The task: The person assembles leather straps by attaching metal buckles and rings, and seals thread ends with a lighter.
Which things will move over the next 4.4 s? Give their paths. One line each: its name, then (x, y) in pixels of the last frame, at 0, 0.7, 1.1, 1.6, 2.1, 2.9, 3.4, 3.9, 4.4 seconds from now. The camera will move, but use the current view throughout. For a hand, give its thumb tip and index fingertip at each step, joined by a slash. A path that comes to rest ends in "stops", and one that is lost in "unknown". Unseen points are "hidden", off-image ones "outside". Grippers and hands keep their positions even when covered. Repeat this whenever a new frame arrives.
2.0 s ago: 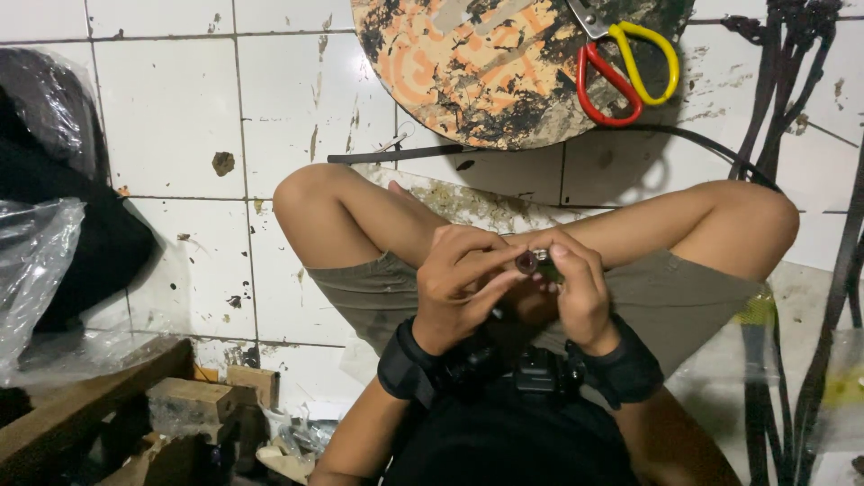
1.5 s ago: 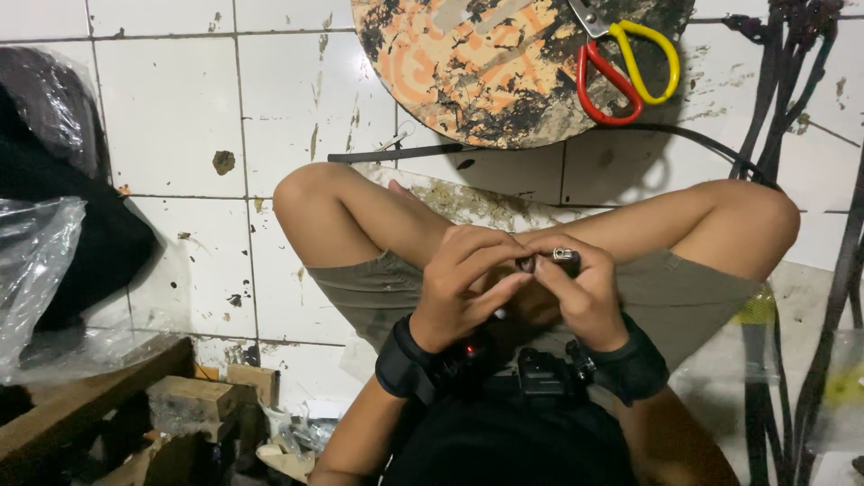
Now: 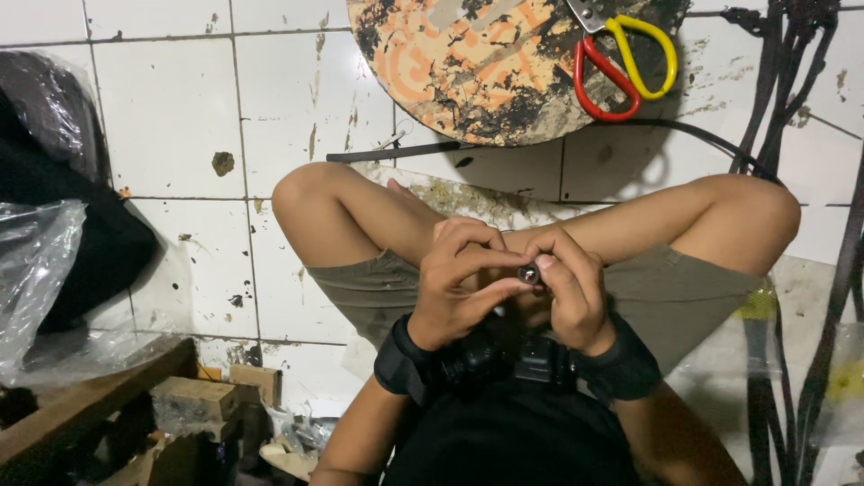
green lighter: (536, 271) (537, 274) (539, 266) (546, 270) (553, 197) (545, 137) (533, 121) stops
small dark leather loop: (528, 274) (527, 276) (523, 272) (520, 284) (413, 209) (476, 120) stops
dark leather strap with buckle: (661, 123) (661, 123) (661, 123) (661, 123) (661, 123) (661, 123) (661, 123) (661, 123) (715, 149)
left hand: (524, 286)/(519, 255) (525, 287)/(520, 256) (520, 285)/(517, 256) (517, 299)/(521, 272) (417, 227)/(415, 203) (472, 131)/(468, 104) (472, 182)/(459, 128) (617, 242)/(617, 234) (708, 275)/(707, 270)
right hand: (549, 257)/(530, 261) (551, 259)/(534, 263) (551, 260)/(529, 262) (521, 283)/(522, 272) (524, 200)/(532, 180) (522, 137)/(535, 97) (597, 195)/(611, 178) (821, 323)/(807, 310) (741, 294)/(740, 275)

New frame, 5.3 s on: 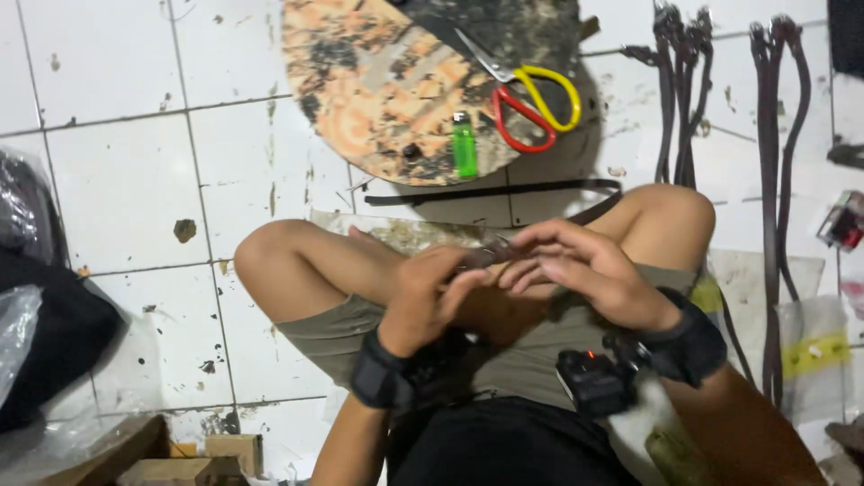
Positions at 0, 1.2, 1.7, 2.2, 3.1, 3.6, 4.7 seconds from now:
green lighter: (464, 146) (491, 263) (486, 273) (484, 276) (480, 275) (483, 255) (472, 266)
dark leather strap with buckle: (610, 192) (535, 196) (559, 199) (562, 201) (566, 202) stops
left hand: (485, 276)/(480, 255) (430, 266)/(440, 261) (449, 275)/(460, 278) (452, 278)/(463, 276) (450, 280)/(461, 279) (407, 257)/(425, 274) (421, 263)/(435, 286)
right hand: (551, 260)/(521, 236) (484, 271)/(473, 267) (486, 247)/(476, 278) (486, 250)/(472, 278) (485, 250)/(469, 272) (475, 262)/(471, 244) (459, 275)/(467, 252)

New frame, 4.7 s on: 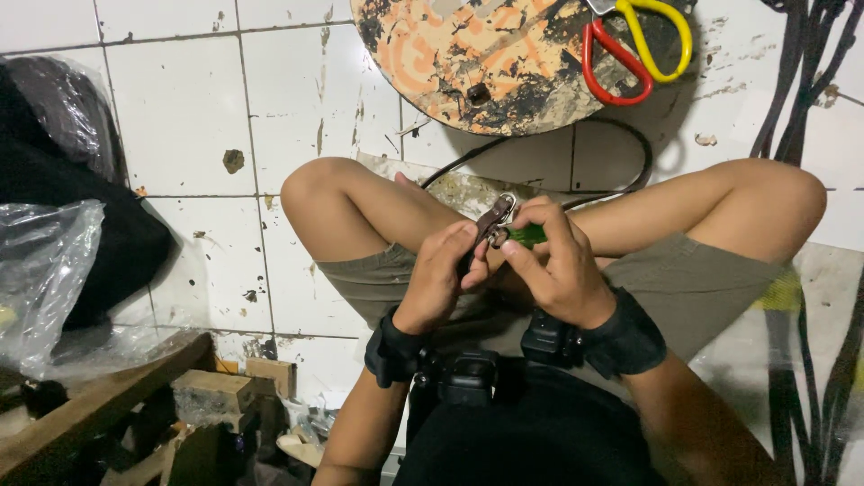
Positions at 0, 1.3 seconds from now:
left hand: (468, 226)/(479, 253) (491, 235)/(507, 236)
right hand: (509, 244)/(521, 219) (536, 220)/(528, 240)

